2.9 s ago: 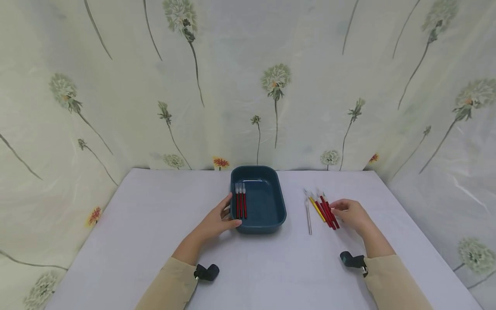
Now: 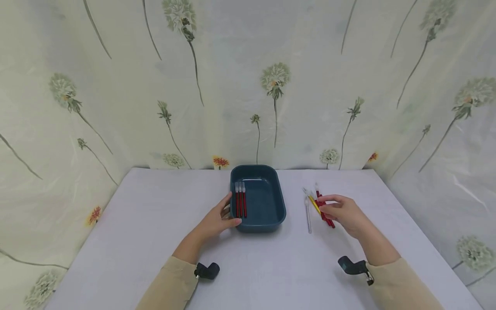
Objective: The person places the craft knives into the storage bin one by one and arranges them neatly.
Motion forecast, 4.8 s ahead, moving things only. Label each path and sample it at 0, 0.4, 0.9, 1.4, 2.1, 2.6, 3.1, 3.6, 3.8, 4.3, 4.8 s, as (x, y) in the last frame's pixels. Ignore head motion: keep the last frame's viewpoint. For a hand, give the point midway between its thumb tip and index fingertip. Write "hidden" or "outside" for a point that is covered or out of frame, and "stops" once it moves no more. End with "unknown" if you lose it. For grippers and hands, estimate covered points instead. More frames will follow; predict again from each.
red craft knife with clear cap: (320, 200) (306, 197) (290, 193) (270, 190) (255, 196) (250, 199) stops
right hand: (325, 201) (313, 198) (296, 194) (279, 192) (263, 195) (259, 197) (258, 198) (258, 198) (258, 199) (263, 193) (272, 191)

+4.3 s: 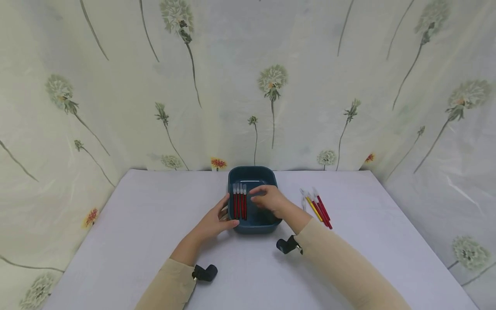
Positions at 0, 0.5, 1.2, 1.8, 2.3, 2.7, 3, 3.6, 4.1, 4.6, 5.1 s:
right hand: (260, 195) (270, 192) (292, 193) (313, 198) (324, 202) (329, 204) (330, 205) (331, 209) (333, 210) (334, 209) (329, 203)

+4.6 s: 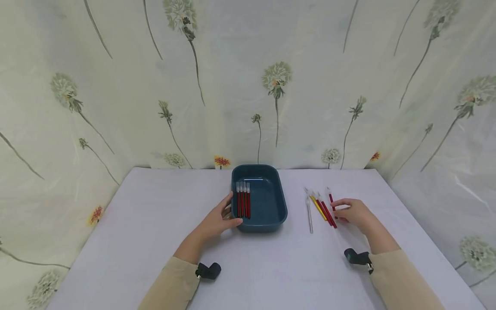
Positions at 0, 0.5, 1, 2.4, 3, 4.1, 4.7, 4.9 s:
red craft knife with clear cap: (332, 203) (328, 199) (316, 194) (272, 188) (259, 196) (253, 199) stops
right hand: (339, 208) (334, 202) (322, 196) (279, 190) (267, 193) (262, 198) stops

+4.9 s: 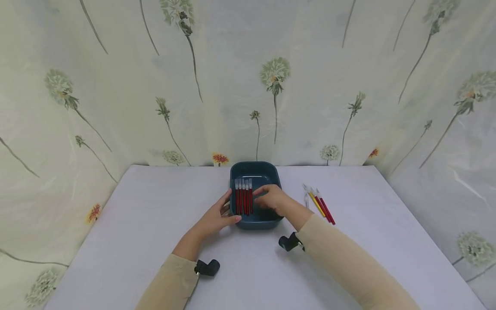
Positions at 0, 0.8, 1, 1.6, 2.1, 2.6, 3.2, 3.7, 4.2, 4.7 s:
right hand: (264, 197) (279, 191) (284, 192) (308, 192) (327, 201) (334, 208) stops

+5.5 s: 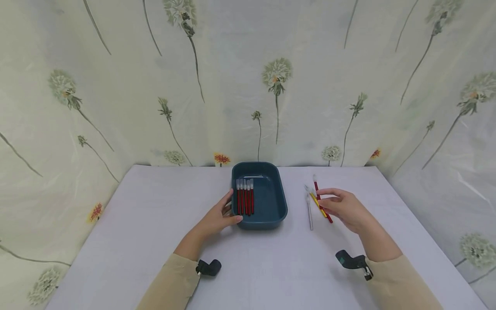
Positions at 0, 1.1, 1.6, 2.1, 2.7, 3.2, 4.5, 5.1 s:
red craft knife with clear cap: (319, 192) (278, 187) (268, 193) (261, 195) (258, 196) stops
right hand: (324, 195) (285, 190) (274, 189) (268, 191) (266, 192) (264, 195) (283, 190) (308, 194)

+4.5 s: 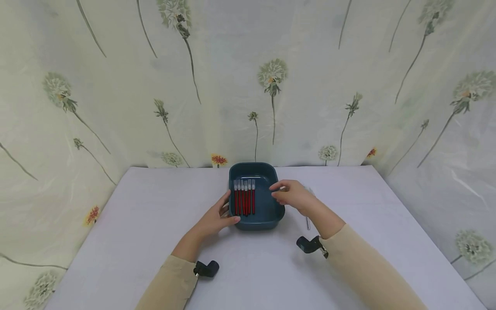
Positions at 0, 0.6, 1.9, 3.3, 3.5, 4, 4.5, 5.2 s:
red craft knife with clear cap: hidden hidden (320, 205) (324, 204) (325, 204) (317, 198) (302, 193) (278, 187)
right hand: (280, 190) (305, 193) (330, 210) (331, 211) (331, 209) (323, 203) (309, 196) (287, 191)

